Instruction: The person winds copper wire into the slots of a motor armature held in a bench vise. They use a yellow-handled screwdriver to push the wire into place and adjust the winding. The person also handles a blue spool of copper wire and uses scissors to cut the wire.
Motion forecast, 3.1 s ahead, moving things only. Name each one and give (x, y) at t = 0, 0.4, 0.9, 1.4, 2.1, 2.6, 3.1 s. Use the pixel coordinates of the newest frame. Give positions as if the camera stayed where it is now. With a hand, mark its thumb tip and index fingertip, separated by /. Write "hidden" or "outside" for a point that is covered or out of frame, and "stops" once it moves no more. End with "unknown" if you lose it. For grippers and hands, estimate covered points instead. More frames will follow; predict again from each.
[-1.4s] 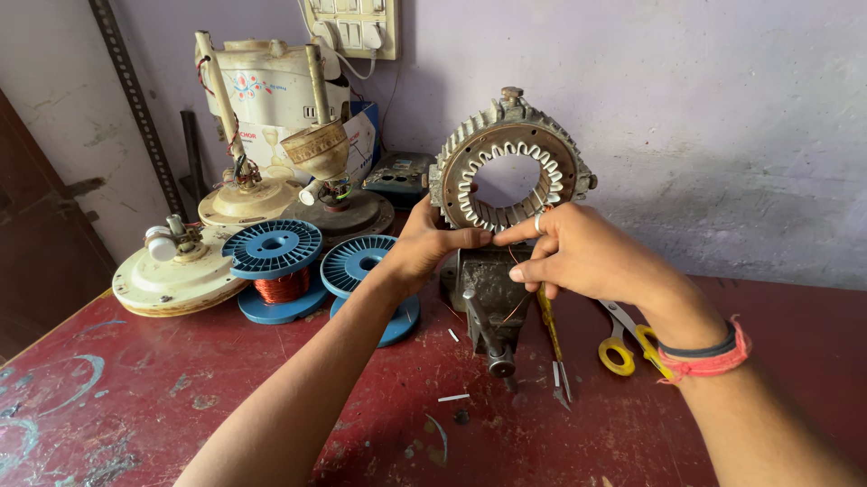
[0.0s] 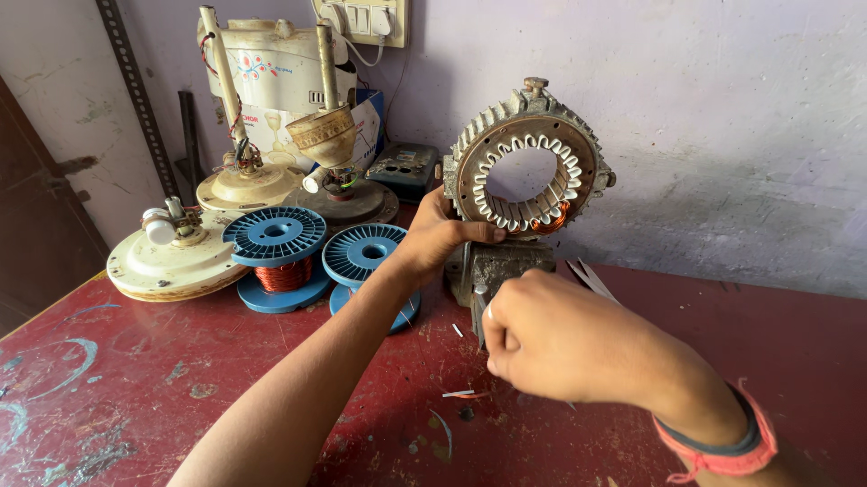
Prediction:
copper wire winding with loose end: (549, 226) (541, 226) (499, 266) (526, 226) (529, 228) stops
right hand: (492, 368)/(508, 366) (486, 355)/(507, 353) (498, 250)/(518, 252) (508, 241)/(513, 206) (517, 236)/(505, 205) (517, 236)/(507, 207) (516, 244)/(510, 206)

